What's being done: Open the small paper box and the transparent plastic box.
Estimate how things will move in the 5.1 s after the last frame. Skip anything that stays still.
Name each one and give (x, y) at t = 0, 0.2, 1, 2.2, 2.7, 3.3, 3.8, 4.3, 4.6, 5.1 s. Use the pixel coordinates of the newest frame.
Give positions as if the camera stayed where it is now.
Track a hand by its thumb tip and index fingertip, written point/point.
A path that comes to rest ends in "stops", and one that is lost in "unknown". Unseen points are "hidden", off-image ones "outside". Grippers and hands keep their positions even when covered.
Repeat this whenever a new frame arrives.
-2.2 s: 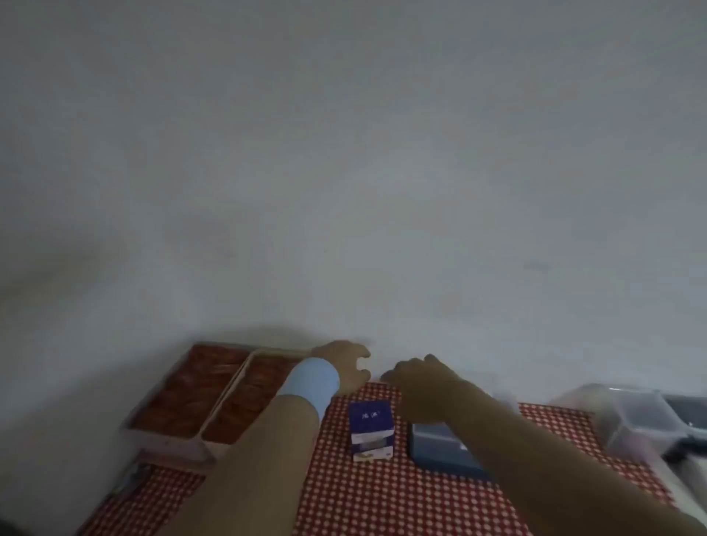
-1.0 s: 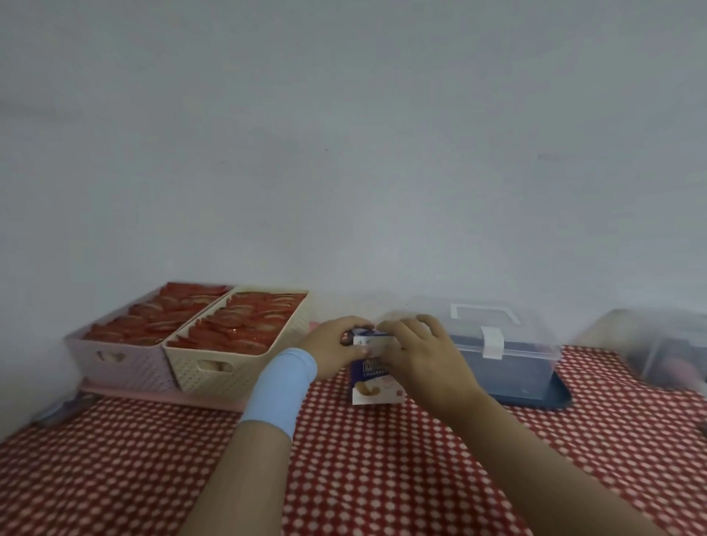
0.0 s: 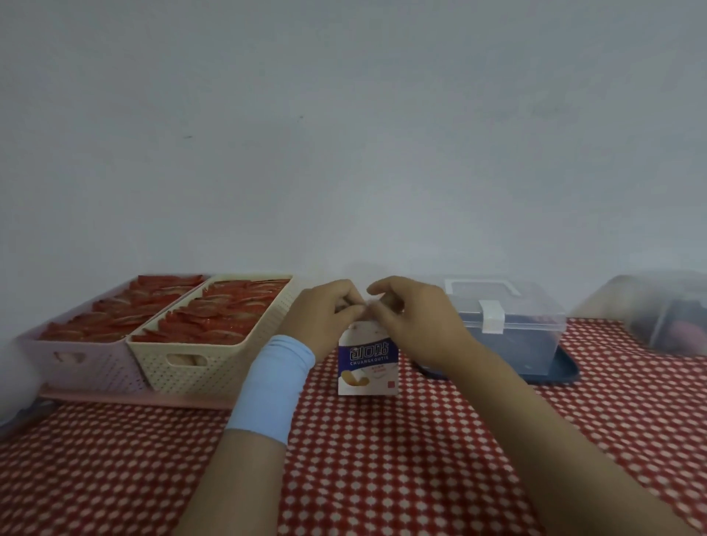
small blue and white paper box: (368, 360) (367, 359) (360, 360) (361, 369) (364, 370) (364, 370) (362, 365) (374, 352) (404, 354) (409, 329)
left hand: (363, 307)/(363, 313) (366, 308)/(363, 313) (373, 311)/(370, 305) (357, 311)/(372, 296) (367, 324)/(360, 308) (317, 328)/(335, 317) (358, 357)/(350, 303) (367, 336)/(361, 291) (406, 297)/(412, 267) (470, 328)/(467, 283)
right hand: (369, 300)/(368, 289) (367, 313)/(367, 313) (370, 299)/(370, 310) (365, 314)/(359, 297) (389, 309)/(371, 289) (386, 316)/(391, 316) (377, 340)/(365, 328) (390, 328)/(375, 290) (447, 303)/(435, 280) (496, 327)/(490, 296)

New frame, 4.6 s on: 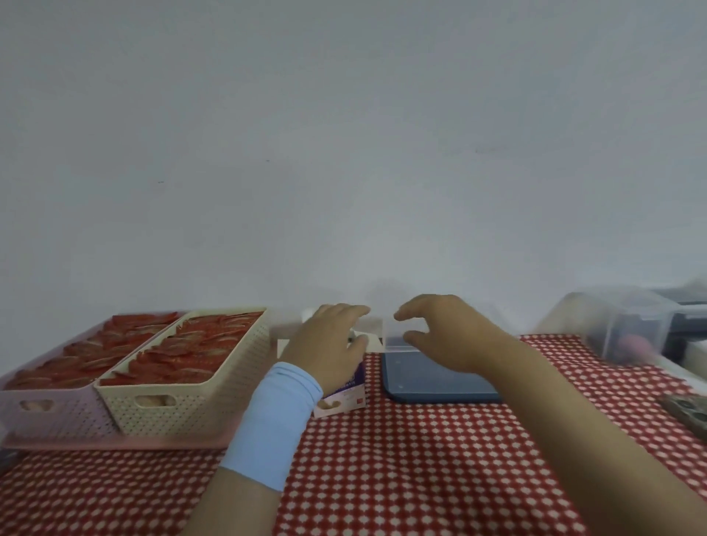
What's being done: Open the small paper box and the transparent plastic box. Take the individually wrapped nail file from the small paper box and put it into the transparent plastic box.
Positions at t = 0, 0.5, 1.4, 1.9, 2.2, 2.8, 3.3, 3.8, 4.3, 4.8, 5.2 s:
small blue and white paper box: (346, 387) (350, 362) (350, 362) (350, 362) (350, 362) (350, 362) (336, 374) stops
transparent plastic box with hinged lid and white latch: (440, 367) (453, 355) (455, 347) (447, 347) (455, 350) (449, 334) stops
left hand: (364, 327)/(370, 298) (430, 353)/(427, 309) (420, 309)/(419, 284) (418, 319)/(414, 297) (411, 336)/(413, 293) (411, 328)/(406, 293) (338, 396)/(327, 327) (338, 370)/(332, 316) (326, 321)/(338, 324) (337, 327)/(338, 327) (335, 322)/(337, 324)
right hand: (403, 331)/(393, 309) (453, 350)/(446, 320) (450, 288)/(466, 288) (448, 332)/(449, 285) (454, 332)/(464, 276) (451, 328)/(451, 299) (362, 366)/(349, 318) (358, 337)/(350, 316) (344, 328)/(344, 329) (350, 332)/(349, 322) (352, 329)/(350, 321)

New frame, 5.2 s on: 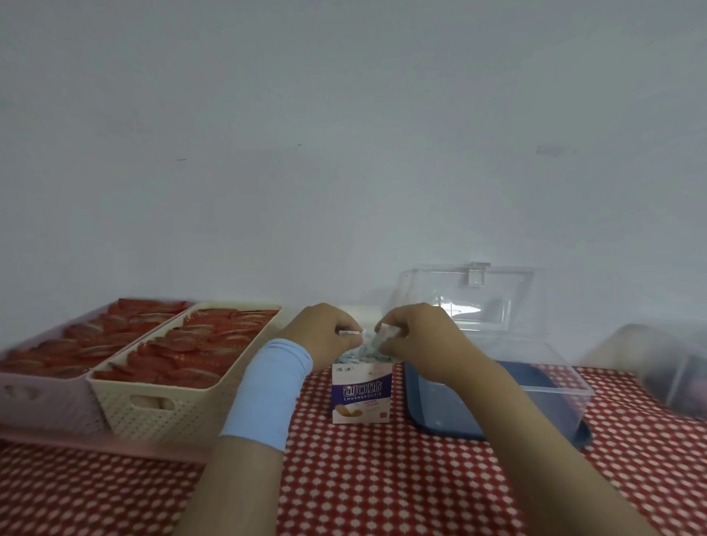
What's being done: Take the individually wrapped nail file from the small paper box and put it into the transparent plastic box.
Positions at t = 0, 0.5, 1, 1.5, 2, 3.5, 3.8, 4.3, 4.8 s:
bunch of white wrapped nail files: (370, 343) (380, 324) (384, 299) (378, 309) (341, 308) (375, 309) (356, 313) (334, 309) (353, 314)
left hand: (361, 333)/(362, 334) (374, 320)/(376, 308) (374, 291)/(387, 306) (376, 315)/(383, 317) (349, 309)/(341, 310) (374, 308)/(388, 307) (360, 302)/(363, 307) (342, 306)/(334, 308) (361, 313)/(351, 315)
right hand: (380, 343)/(378, 333) (401, 319)/(393, 295) (382, 299)/(382, 286) (374, 298)/(370, 296) (363, 334)/(363, 333) (381, 288)/(381, 263) (377, 288)/(380, 262) (355, 338)/(354, 338) (378, 313)/(374, 308)

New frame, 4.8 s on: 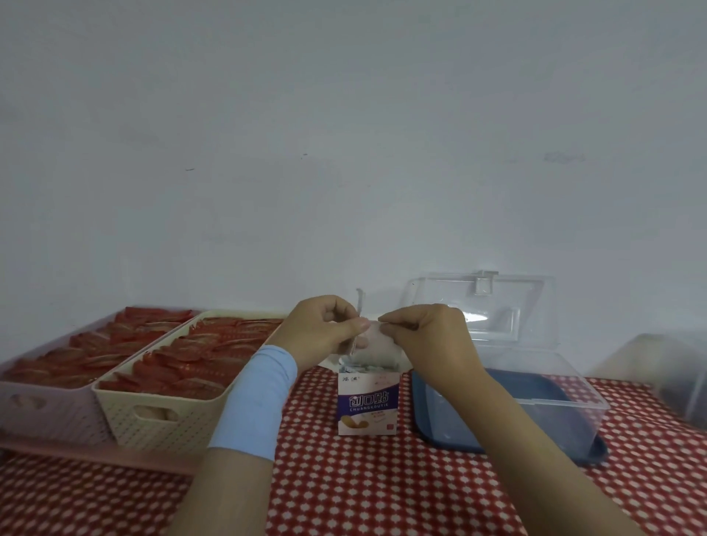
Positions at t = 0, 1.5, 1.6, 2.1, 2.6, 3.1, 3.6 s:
bunch of white wrapped nail files: (359, 324) (383, 313) (384, 314) (383, 330) (394, 333) (402, 321) (435, 325)
left hand: (367, 322)/(357, 325) (381, 301)/(396, 310) (383, 300)/(398, 308) (385, 312)/(394, 297) (392, 325)/(396, 322) (391, 321)/(390, 313) (398, 396)/(394, 309)
right hand: (384, 323)/(380, 317) (366, 362)/(389, 324) (369, 359)/(390, 328) (398, 296)/(389, 277) (410, 303)/(404, 304) (403, 319)/(400, 322) (438, 320)/(438, 325)

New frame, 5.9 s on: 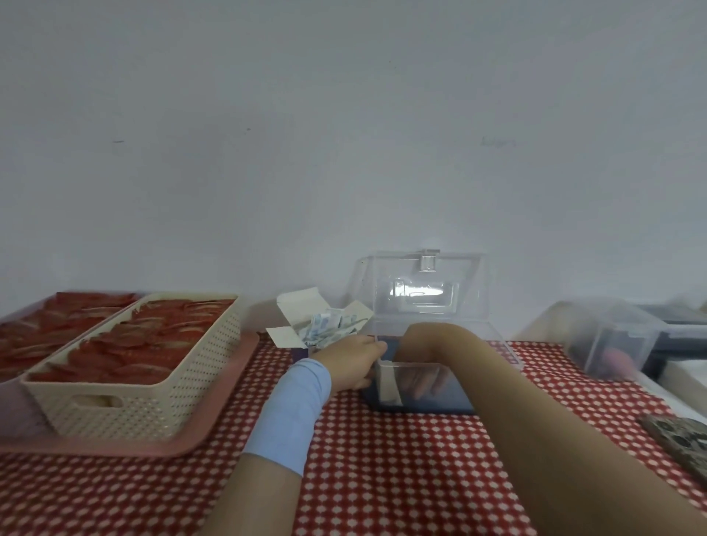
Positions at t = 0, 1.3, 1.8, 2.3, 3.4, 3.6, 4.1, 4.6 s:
small blue and white paper box: (320, 340) (320, 340) (320, 340) (320, 340) (320, 340) (320, 340) (322, 363) (318, 366)
bunch of white wrapped nail files: hidden (327, 321) (336, 322) (329, 312) (334, 290) (328, 295) (264, 314) (283, 288)
left hand: (378, 346)/(373, 350) (317, 309)/(319, 305) (327, 312)/(324, 313) (322, 289)/(327, 289) (328, 281)/(336, 283) (328, 285)/(333, 291) (267, 305)/(263, 322) (285, 282)/(287, 289)
right hand: (399, 371)/(403, 382) (344, 300)/(337, 294) (360, 321)/(355, 312) (345, 290)/(351, 276) (331, 276)/(338, 258) (327, 276)/(335, 260) (319, 346)/(316, 337) (323, 302)/(335, 281)

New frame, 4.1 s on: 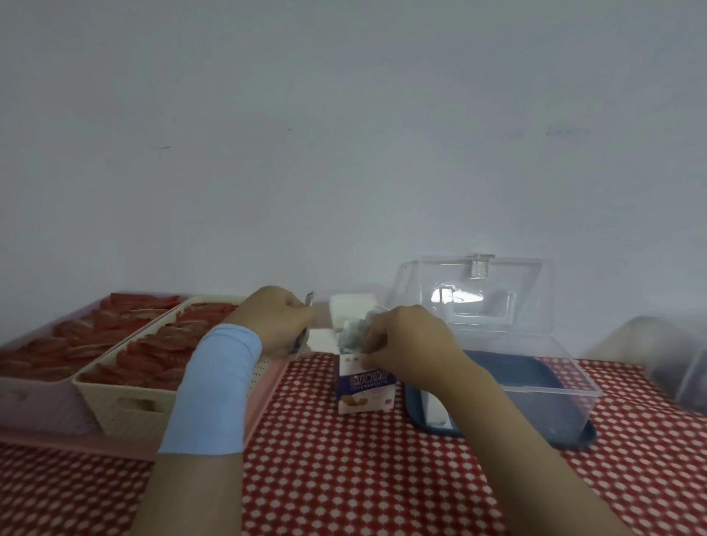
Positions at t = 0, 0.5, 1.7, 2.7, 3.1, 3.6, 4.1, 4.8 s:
small blue and white paper box: (366, 379) (359, 379) (359, 379) (359, 379) (359, 379) (359, 379) (376, 386) (377, 367)
bunch of white wrapped nail files: (304, 322) (324, 295) (368, 313) (365, 316) (384, 317) (418, 323) (455, 325) (453, 338)
left hand: (308, 313)/(303, 331) (326, 288)/(328, 296) (370, 288)/(387, 294) (367, 307)/(384, 306) (379, 321)/(380, 321) (415, 324)/(416, 326) (404, 356)/(393, 309) (403, 333)/(392, 300)
right hand: (361, 358)/(358, 348) (366, 311)/(378, 288) (370, 282)/(380, 259) (375, 291)/(376, 247) (401, 299)/(390, 300) (421, 313)/(431, 325) (463, 319)/(464, 329) (462, 332)/(460, 340)

